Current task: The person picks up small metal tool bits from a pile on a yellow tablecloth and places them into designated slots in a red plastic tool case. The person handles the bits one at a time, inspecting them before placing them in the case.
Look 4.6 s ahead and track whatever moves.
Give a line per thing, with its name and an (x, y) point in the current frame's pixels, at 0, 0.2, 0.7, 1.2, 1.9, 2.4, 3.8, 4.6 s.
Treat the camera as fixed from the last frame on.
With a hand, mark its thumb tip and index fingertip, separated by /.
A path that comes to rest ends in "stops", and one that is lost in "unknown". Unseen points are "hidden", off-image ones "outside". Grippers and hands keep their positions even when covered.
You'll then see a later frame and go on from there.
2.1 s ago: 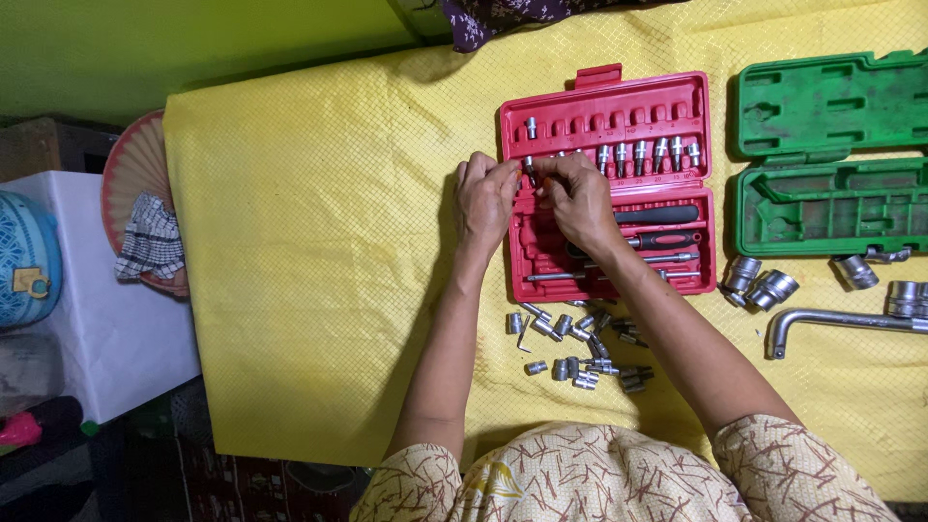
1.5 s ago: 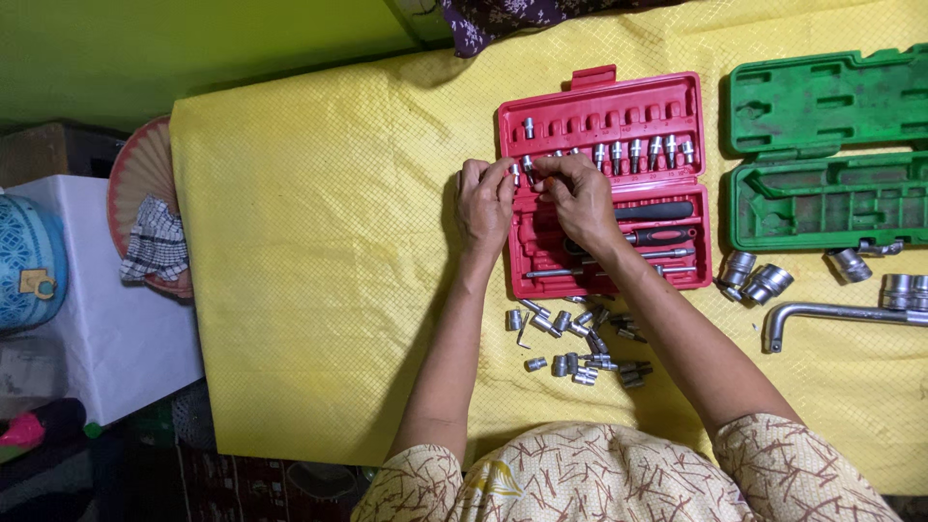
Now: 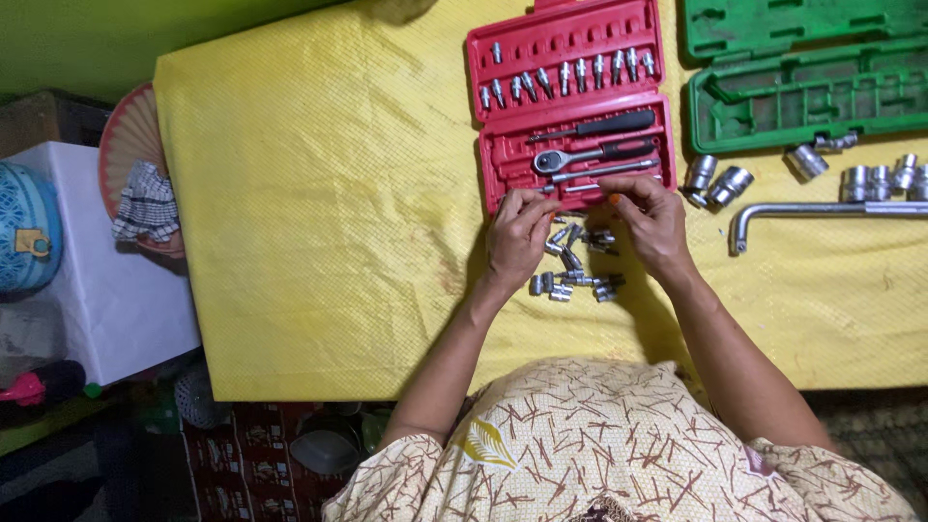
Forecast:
left hand: (547, 216)/(554, 203) (535, 235)/(543, 227) (524, 261)/(530, 251) (543, 272)/(548, 260) (569, 260)/(569, 245) (565, 262)/(570, 245) (559, 256)/(570, 242) (566, 261)/(575, 242)
right hand: (614, 197)/(603, 183) (620, 232)/(610, 224) (587, 260)/(590, 249) (580, 263)/(591, 254) (584, 263)/(585, 261) (609, 264)/(577, 253) (624, 269)/(587, 249) (623, 266)/(588, 247)

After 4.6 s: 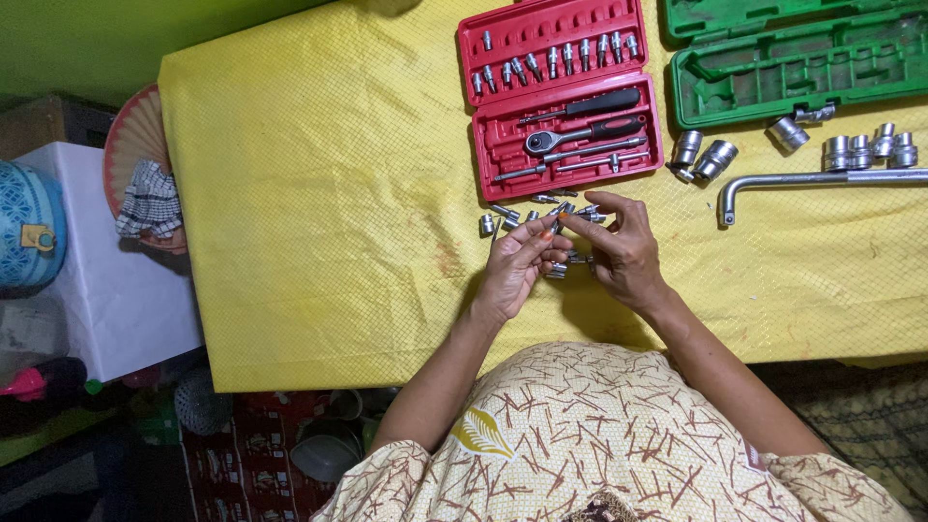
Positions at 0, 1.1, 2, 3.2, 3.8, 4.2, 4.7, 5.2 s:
small chrome socket bit: (555, 228) (560, 235) (566, 238) stops
left hand: (548, 237)/(557, 220) (553, 241)/(558, 237) (551, 240)/(551, 233) (559, 248)/(561, 239) stops
right hand: (603, 240)/(566, 218) (603, 244)/(565, 220) (570, 246)/(569, 230) (584, 239)/(580, 227) stops

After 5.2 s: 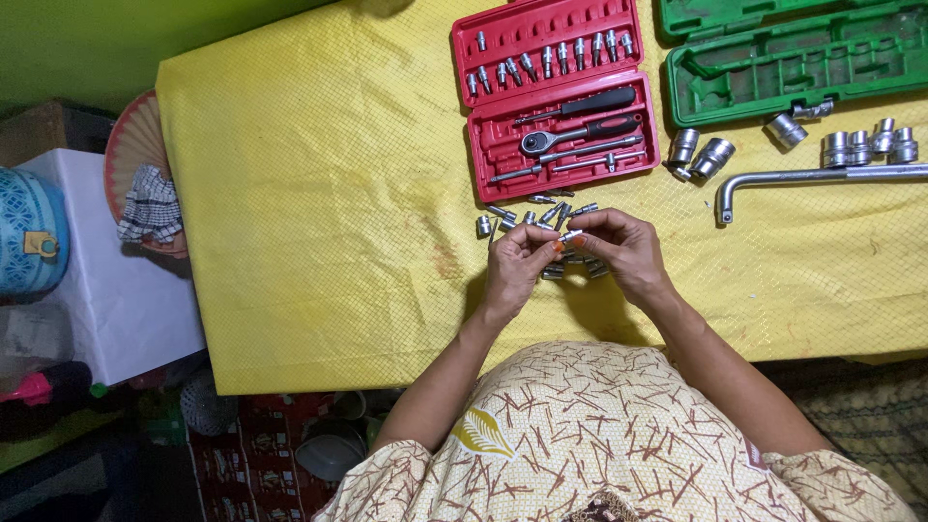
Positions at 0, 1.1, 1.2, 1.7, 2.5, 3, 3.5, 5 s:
left hand: (556, 246)/(557, 237) (556, 242)/(558, 236) (559, 245)/(559, 241) (559, 246)/(558, 237) (555, 243)/(557, 235) (554, 240)/(556, 229) (558, 243)/(561, 235) (546, 233)/(537, 214)

